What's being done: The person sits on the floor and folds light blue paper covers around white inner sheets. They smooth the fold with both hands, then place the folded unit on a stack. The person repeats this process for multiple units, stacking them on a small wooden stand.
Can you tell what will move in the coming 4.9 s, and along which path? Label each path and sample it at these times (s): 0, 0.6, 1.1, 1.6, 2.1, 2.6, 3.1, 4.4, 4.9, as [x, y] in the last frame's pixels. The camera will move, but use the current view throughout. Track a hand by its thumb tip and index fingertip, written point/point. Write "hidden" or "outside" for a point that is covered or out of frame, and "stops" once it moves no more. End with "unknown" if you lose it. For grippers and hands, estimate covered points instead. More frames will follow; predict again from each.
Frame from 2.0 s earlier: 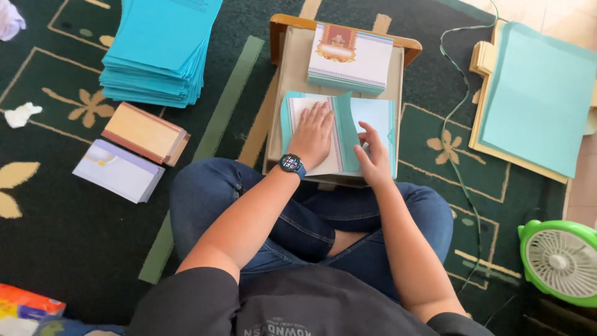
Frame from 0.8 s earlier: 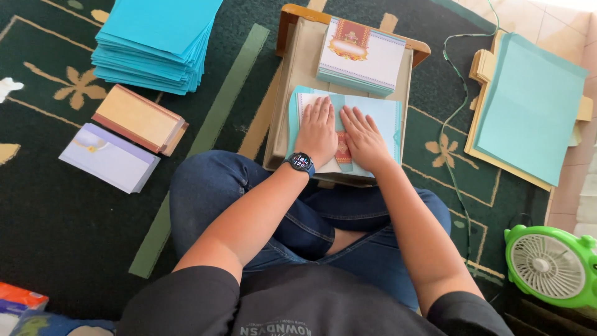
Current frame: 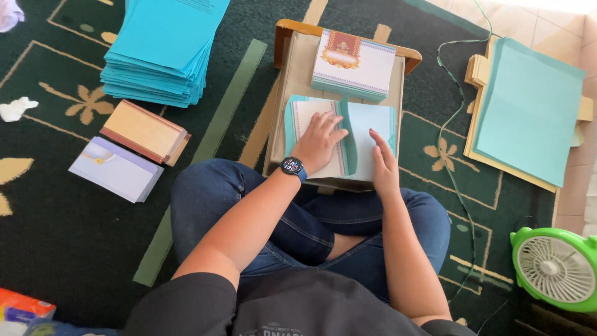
light blue and white folding card: [325, 138] [321, 137] [317, 138] [320, 139] [321, 137] [321, 136] [322, 118] [355, 51] [355, 51]
light blue and white folding card: [369, 131] [369, 131] [369, 131] [369, 131] [369, 131] [369, 131] [369, 131] [369, 131] [344, 127]
left hand: [332, 136]/[343, 133] [337, 134]/[343, 137] [328, 133]/[326, 111] [325, 132]/[325, 110] [323, 130]/[324, 108] [331, 139]/[334, 117] [329, 144]/[325, 148] [342, 138]/[351, 123] [357, 151]/[351, 121]
right hand: [375, 149]/[370, 133] [367, 153]/[347, 143] [342, 160]/[337, 137] [333, 137]/[332, 114] [333, 127]/[331, 105] [342, 157]/[349, 134] [372, 139]/[360, 128] [389, 89]/[402, 79] [383, 142]/[400, 136]

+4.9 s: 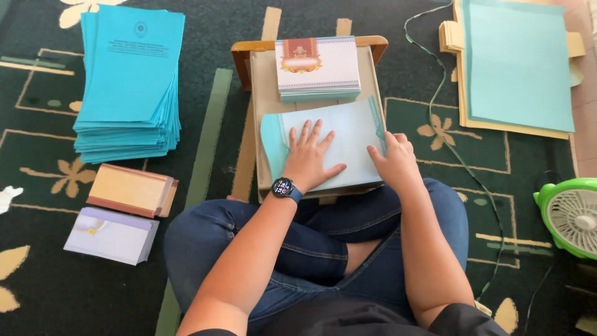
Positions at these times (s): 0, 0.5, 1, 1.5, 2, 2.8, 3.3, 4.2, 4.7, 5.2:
light blue and white folding card: [325, 146] [314, 151] [278, 158] [280, 167] [274, 170] [290, 165] [285, 172] [298, 159] [284, 163] [288, 165]
left hand: [345, 165]/[333, 135] [318, 135]/[328, 129] [314, 138]/[311, 117] [309, 140]/[306, 117] [310, 140]/[303, 117] [309, 138]/[306, 116] [304, 136]/[301, 106] [306, 135]/[302, 102] [322, 142]/[321, 125] [317, 143]/[317, 124]
right hand: [370, 150]/[386, 137] [348, 154]/[336, 152] [339, 176]/[328, 149] [322, 155]/[322, 130] [320, 142]/[321, 118] [329, 161]/[336, 132] [343, 161]/[353, 144] [348, 157]/[350, 142] [338, 170]/[328, 157] [334, 144]/[320, 121]

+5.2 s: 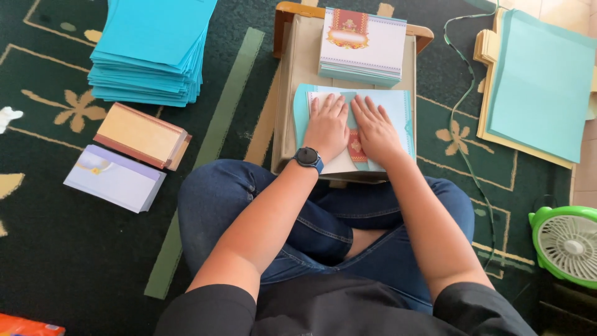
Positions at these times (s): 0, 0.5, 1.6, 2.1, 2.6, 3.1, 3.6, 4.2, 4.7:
light blue and white folding card: [337, 132] [339, 131] [331, 131] [332, 132] [334, 126] [389, 113] [362, 35] stops
light blue and white folding card: [394, 117] [394, 117] [394, 117] [394, 117] [394, 117] [394, 117] [394, 117] [359, 120] [369, 119]
left hand: [344, 123]/[346, 105] [342, 122]/[352, 117] [345, 122]/[341, 99] [338, 124]/[338, 98] [331, 159]/[331, 138] [346, 112]/[350, 119] [325, 97]/[328, 92] [370, 138]/[369, 115] [367, 140]/[365, 120]
right hand: [363, 126]/[352, 101] [388, 143]/[374, 135] [358, 150]/[351, 127] [350, 144]/[352, 117] [374, 148]/[357, 132] [396, 134]/[407, 113] [395, 43]/[400, 28] [409, 120]/[426, 117] [411, 139]/[407, 127]

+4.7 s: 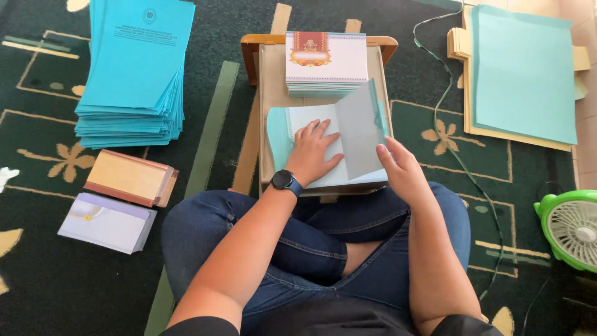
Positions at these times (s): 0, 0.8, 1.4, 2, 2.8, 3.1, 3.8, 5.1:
light blue and white folding card: [336, 136] [307, 143] [307, 147] [307, 148] [307, 146] [309, 145] [335, 130] [314, 146]
left hand: [341, 156]/[338, 136] [320, 135]/[319, 110] [317, 138]/[313, 115] [314, 136]/[310, 115] [311, 136]/[308, 112] [310, 135]/[305, 108] [313, 129]/[302, 112] [321, 136]/[324, 121]
right hand: [378, 151]/[376, 138] [346, 161]/[332, 152] [333, 164]/[328, 138] [333, 155]/[331, 129] [338, 165]/[347, 150] [335, 157]/[347, 148] [357, 149]/[361, 137] [342, 159]/[331, 135]

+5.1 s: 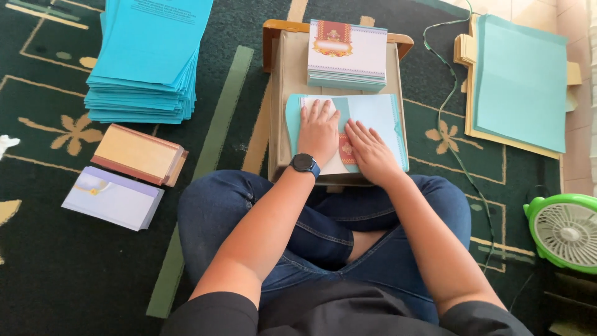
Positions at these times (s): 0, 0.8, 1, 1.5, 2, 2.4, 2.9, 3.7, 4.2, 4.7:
light blue and white folding card: [328, 134] [327, 134] [334, 138] [340, 135] [330, 134] [326, 141] [328, 141] [325, 133] [372, 118] [377, 45]
left hand: [335, 126]/[338, 112] [331, 124]/[333, 112] [343, 130]/[343, 129] [348, 134]/[356, 139] [349, 120]/[348, 127] [339, 132]/[338, 113] [334, 130]/[327, 108] [330, 161]/[333, 137] [340, 112]/[344, 120] [329, 112]/[319, 89]
right hand: [355, 149]/[346, 125] [351, 161]/[345, 138] [382, 147]/[377, 130] [382, 136]/[374, 133] [356, 157]/[349, 142] [351, 154]/[344, 130] [348, 167]/[349, 140] [347, 151]/[345, 129] [406, 136]/[403, 127] [408, 53]/[409, 42]

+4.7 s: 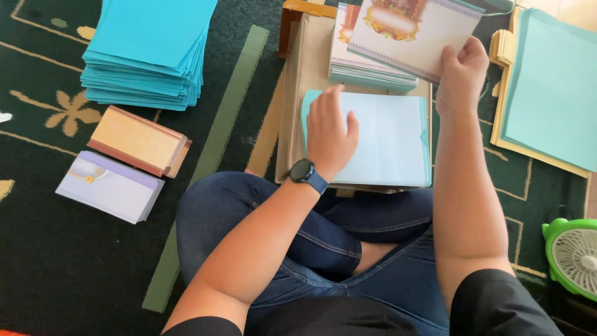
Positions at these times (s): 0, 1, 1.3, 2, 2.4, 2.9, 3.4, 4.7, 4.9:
light blue and white folding card: [415, 35] [380, 41] stops
light blue and white folding card: [368, 138] [380, 140] [401, 142] [354, 143] [343, 143] [340, 142] [340, 144] [392, 130] [391, 130]
left hand: [351, 114]/[342, 87] [386, 169]/[378, 127] [381, 163]/[379, 128] [361, 131]/[358, 104] [358, 130]/[358, 104] [357, 131]/[357, 105] [351, 130]/[354, 102] [374, 125]/[374, 123] [376, 125]/[376, 121]
right hand: [451, 50]/[454, 37] [420, 152]/[436, 142] [445, 158]/[404, 146] [382, 168]/[374, 152] [372, 132]/[366, 107] [367, 134]/[367, 107] [364, 181]/[371, 152] [390, 141]/[383, 123] [389, 142]/[382, 124]

